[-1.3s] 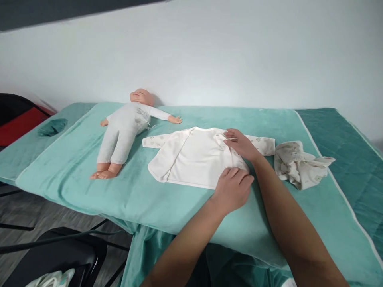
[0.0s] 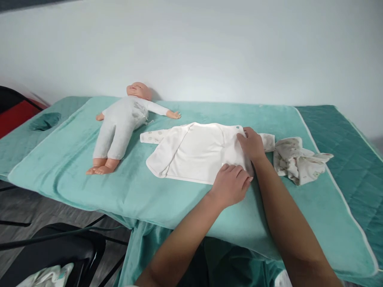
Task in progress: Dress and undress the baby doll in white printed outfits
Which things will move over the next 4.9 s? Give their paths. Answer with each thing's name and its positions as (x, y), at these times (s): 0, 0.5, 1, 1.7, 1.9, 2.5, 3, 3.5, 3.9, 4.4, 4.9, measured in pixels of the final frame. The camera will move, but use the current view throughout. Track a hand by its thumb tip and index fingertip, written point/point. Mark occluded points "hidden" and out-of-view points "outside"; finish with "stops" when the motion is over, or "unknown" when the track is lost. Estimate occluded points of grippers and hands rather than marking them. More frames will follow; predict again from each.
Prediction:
baby doll: (124, 117) (124, 117) (124, 117) (111, 117) (124, 122) (189, 143) (197, 144) (197, 149) (201, 146) (200, 144) (182, 150)
white printed baby shirt: (200, 153) (200, 152) (199, 157) (199, 157) (199, 157) (199, 157) (196, 152) (195, 155) (191, 155) stops
left hand: (250, 179)/(245, 180) (256, 185)/(252, 190) (139, 160)/(144, 164) (104, 122)/(118, 129) (109, 125)/(123, 129) (183, 150)/(190, 145) (179, 143)/(185, 144) (170, 138)/(172, 137) (163, 137)/(161, 136) (170, 140)/(171, 141) (166, 137)/(165, 141)
right hand: (239, 134)/(239, 133) (224, 141)/(225, 129) (222, 131)/(225, 123) unknown

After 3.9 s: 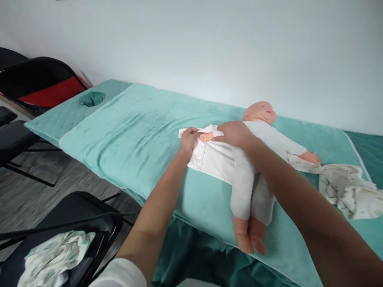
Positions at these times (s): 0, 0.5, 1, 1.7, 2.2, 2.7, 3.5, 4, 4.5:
baby doll: (257, 153) (255, 151) (256, 154) (275, 161) (275, 161) (275, 161) (248, 156) (242, 155) (241, 155)
white printed baby shirt: (224, 158) (223, 158) (223, 155) (250, 156) (254, 159) (258, 160) (255, 162) (259, 159) (257, 157)
left hand: (201, 135)/(199, 132) (209, 139)/(209, 139) (204, 135)/(201, 138) (232, 119)/(227, 125) (258, 125)/(250, 130) (260, 127)/(261, 126) (264, 132)/(271, 130) (260, 134)/(264, 135) (275, 143)/(281, 140)
right hand: (213, 138)/(219, 135) (214, 135)/(219, 132) (237, 127)/(237, 122) (273, 140)/(275, 134) (258, 148)/(261, 133) (298, 142)/(298, 141) (275, 155)/(285, 161) (335, 142)/(335, 153) (290, 151)/(282, 138)

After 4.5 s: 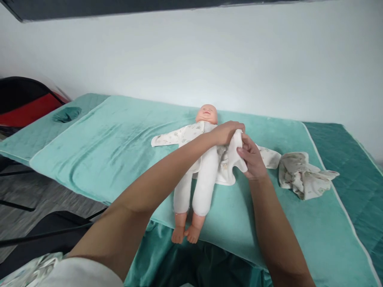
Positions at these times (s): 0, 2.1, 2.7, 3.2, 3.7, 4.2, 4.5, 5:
baby doll: (202, 155) (203, 158) (211, 146) stops
white printed baby shirt: (221, 155) (204, 150) (210, 138) (213, 138) (212, 137) (212, 137) (212, 138) (210, 133)
right hand: (238, 147)/(236, 136) (229, 153)/(229, 150) (228, 136)/(227, 135) (255, 137)/(254, 136) unknown

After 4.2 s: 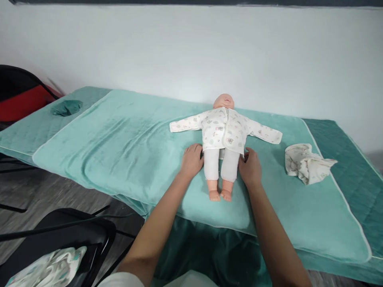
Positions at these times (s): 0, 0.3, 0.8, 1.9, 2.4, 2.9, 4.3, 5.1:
white printed baby shirt: (224, 130) (225, 131) (225, 125) (226, 128) (224, 130) (227, 148) stops
white printed baby pants: (306, 164) (306, 164) (306, 164) (306, 164) (304, 161) (303, 179) (205, 210) (219, 214)
left hand: (203, 154)/(204, 151) (203, 155)/(204, 154) (208, 139)/(207, 144) (201, 147)/(201, 136) (194, 153)/(197, 143) (206, 172)/(211, 167) (229, 198)/(211, 177) (231, 259)/(232, 197)
right hand: (239, 156)/(244, 150) (248, 156)/(250, 152) (243, 145)/(240, 149) (243, 149)/(245, 142) (298, 169)/(312, 157) (301, 162)/(310, 170) (220, 267)/(229, 213) (265, 197)/(235, 172)

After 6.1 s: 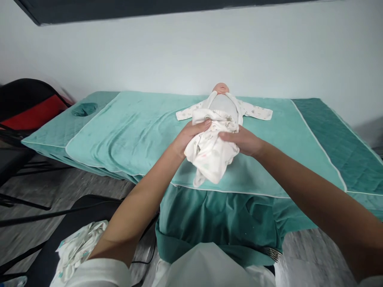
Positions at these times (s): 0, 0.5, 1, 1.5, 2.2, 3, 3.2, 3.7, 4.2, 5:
white printed baby pants: (212, 147) (219, 139) (224, 156) (223, 166) (228, 154) (224, 137) (220, 135) stops
left hand: (215, 123)/(222, 122) (221, 112)/(227, 113) (234, 142)/(235, 143) (233, 153)/(230, 156) (237, 144)/(237, 139) (226, 122)/(225, 119) (219, 119)/(217, 118) (215, 113)/(213, 112) (222, 127)/(216, 120) (221, 122)/(219, 118)
right hand: (220, 134)/(211, 128) (231, 116)/(216, 119) (232, 145)/(228, 142) (233, 155)/(231, 157) (243, 142)/(241, 143) (237, 124)/(240, 125) (224, 124)/(225, 122) (223, 125)/(218, 121) (215, 120)/(215, 121) (216, 120)/(212, 119)

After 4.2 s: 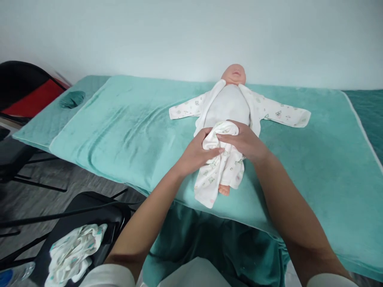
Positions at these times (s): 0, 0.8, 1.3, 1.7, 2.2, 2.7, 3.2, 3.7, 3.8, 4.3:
white printed baby pants: (220, 159) (218, 159) (218, 155) (222, 169) (229, 189) (218, 187) (220, 182) (214, 169) (214, 165) (219, 156)
left hand: (224, 150)/(218, 132) (224, 141)/(222, 131) (220, 132)/(216, 132) (221, 161)/(218, 162) (215, 193)/(219, 188) (198, 192)/(198, 192) (201, 176)/(202, 180) (197, 146)/(195, 151) (198, 141)/(197, 147) (207, 126)/(202, 127)
right hand: (215, 137)/(216, 134) (216, 136)/(212, 130) (217, 147)/(213, 137) (221, 149)/(215, 147) (222, 160)/(217, 159) (215, 168)/(225, 164) (216, 162)/(223, 161) (215, 162)/(217, 159) (216, 159)/(216, 157) (223, 141)/(228, 141)

